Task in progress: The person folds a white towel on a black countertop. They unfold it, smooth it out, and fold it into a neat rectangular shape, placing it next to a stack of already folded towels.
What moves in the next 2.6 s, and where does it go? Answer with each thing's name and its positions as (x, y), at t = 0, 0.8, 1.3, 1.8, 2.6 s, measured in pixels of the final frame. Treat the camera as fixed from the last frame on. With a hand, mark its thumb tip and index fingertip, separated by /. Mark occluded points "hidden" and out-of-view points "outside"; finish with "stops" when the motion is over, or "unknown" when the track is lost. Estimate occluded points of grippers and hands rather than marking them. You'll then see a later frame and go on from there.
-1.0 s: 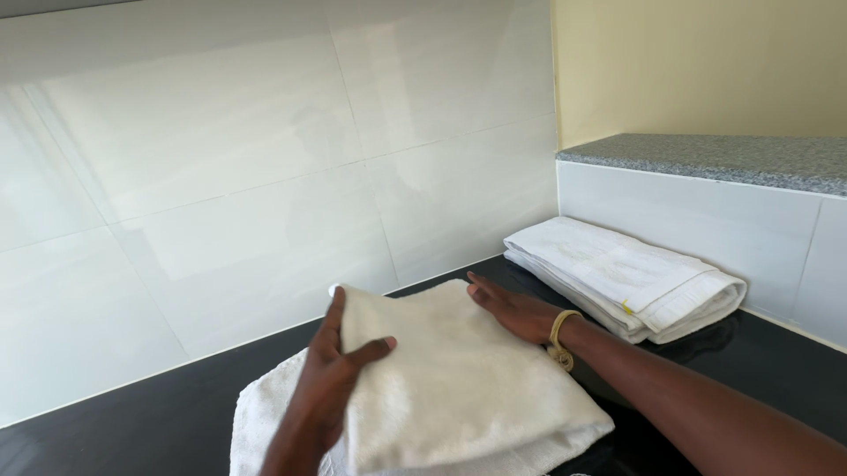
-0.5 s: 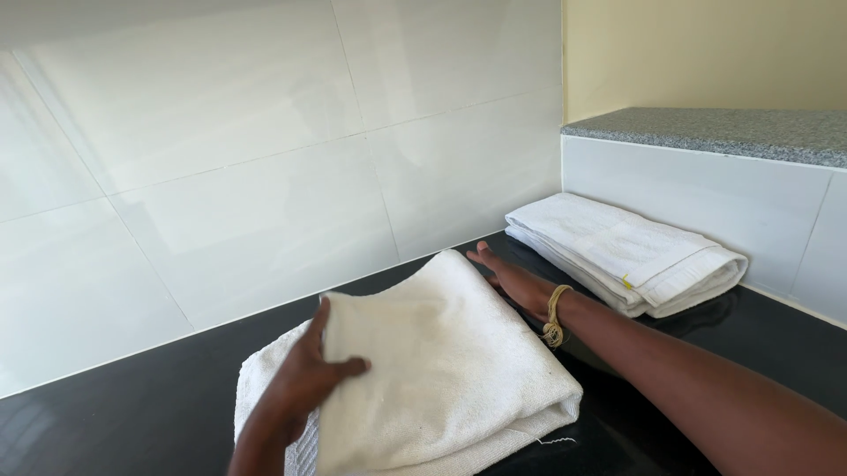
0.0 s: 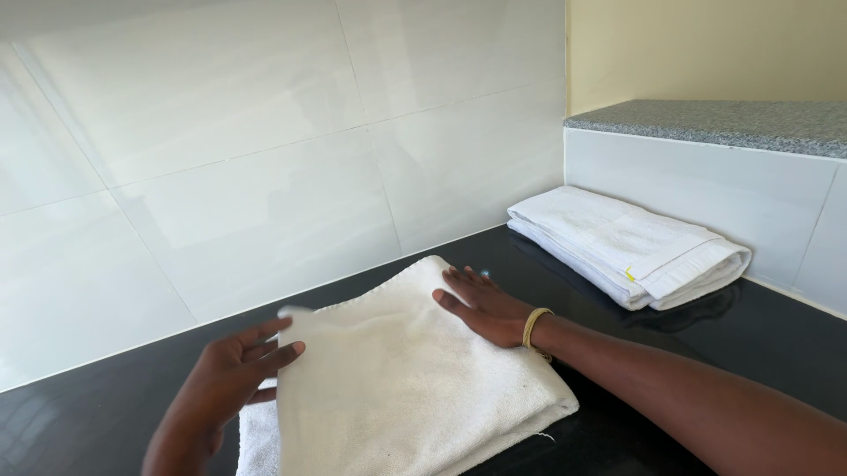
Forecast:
off-white towel: (404, 374) (384, 379) (372, 385) (341, 385) (334, 375)
left hand: (305, 346)/(281, 322) (278, 378)/(250, 384) (245, 341)/(227, 341) (240, 352)/(225, 358) (232, 373)/(220, 348)
right hand: (440, 293)/(448, 270) (416, 332)/(419, 303) (409, 339)/(412, 310) outside/(354, 372) (450, 353)/(418, 284)

